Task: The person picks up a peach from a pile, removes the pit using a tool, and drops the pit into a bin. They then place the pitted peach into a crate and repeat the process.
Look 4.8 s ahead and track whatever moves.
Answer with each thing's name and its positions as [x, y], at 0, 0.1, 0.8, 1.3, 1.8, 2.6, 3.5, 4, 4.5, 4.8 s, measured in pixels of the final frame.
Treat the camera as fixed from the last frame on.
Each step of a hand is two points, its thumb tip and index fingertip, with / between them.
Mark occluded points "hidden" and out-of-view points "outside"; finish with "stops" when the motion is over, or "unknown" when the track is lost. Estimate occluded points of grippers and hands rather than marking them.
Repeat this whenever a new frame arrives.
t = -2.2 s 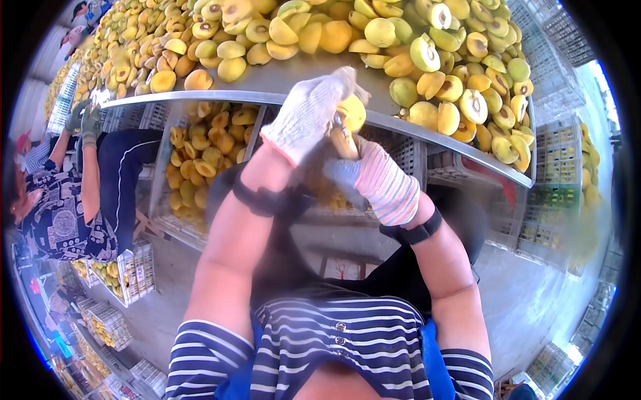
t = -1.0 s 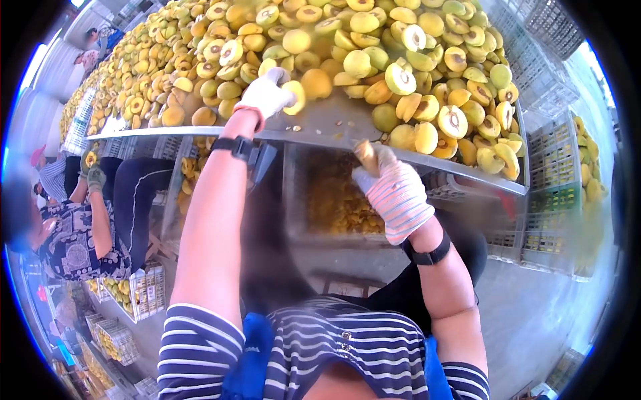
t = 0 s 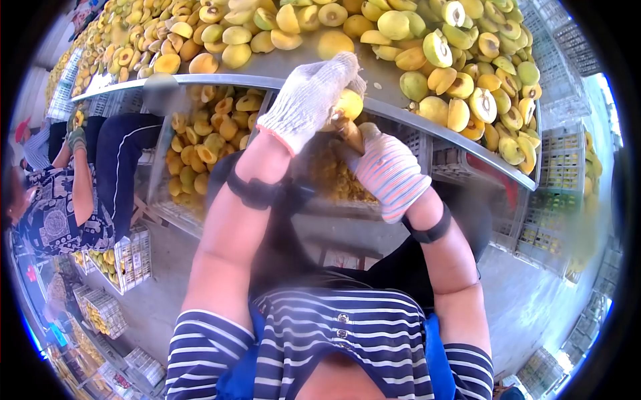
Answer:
wooden-handled pitting tool: [350, 133] [355, 132] [379, 160] [400, 188] [388, 109] [362, 112] [365, 130] [365, 134] [363, 138] [362, 143]
yellow peach half: [345, 104] [344, 108] [292, 105] hidden hidden hidden hidden hidden hidden hidden
orange-yellow peach half: [335, 45] [335, 45] [335, 45] [356, 63] [375, 82] [349, 92] [363, 109] [364, 111] [369, 114] [374, 119]
left hand: [349, 58]/[355, 82] [344, 55]/[361, 78] [286, 55]/[298, 70] [358, 54]/[344, 27] [355, 36]/[383, 52] [343, 53]/[352, 63] [373, 80]/[377, 76] [376, 78]/[377, 82] [376, 81]/[382, 81] [383, 82]/[391, 89]
right hand: [347, 147]/[360, 137] [346, 153]/[352, 143] [382, 185]/[392, 171] [413, 196]/[416, 192] [371, 139]/[379, 125] [370, 138]/[378, 127] [352, 154]/[355, 148] [349, 162]/[352, 161] [344, 169]/[343, 160] [344, 170]/[345, 164]

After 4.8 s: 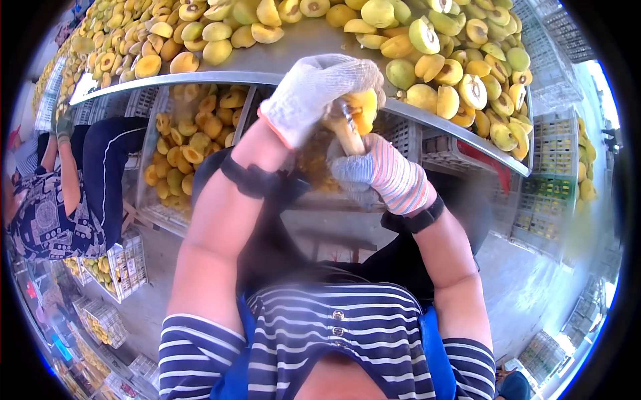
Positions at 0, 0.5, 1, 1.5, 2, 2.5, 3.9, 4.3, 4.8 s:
wooden-handled pitting tool: [349, 134] [372, 165] [371, 126] [390, 88] [423, 81] [413, 75] [348, 122] [350, 123] [354, 121]
yellow peach half: [266, 32] [266, 32] [266, 32] [330, 33] [344, 34] [338, 36] [351, 92] [362, 98] [367, 95]
pale yellow peach half: [243, 37] [243, 37] [271, 37] [289, 24] [296, 20] [281, 52] stops
left hand: [368, 69]/[377, 77] [210, 87]/[192, 76] [283, 19]/outside [337, 51]/[318, 22] [334, 44]/[330, 29] [347, 53]/[337, 25] [352, 53]/[362, 63] [371, 67]/[369, 64] [375, 68]/[372, 67]
right hand: [331, 163]/[332, 157] [369, 189]/[378, 174] [362, 151]/[373, 138] [359, 114]/[362, 96] [403, 81]/[406, 89] [396, 77]/[395, 82] [330, 146]/[338, 144] [331, 149]/[329, 147] [329, 146]/[330, 145]

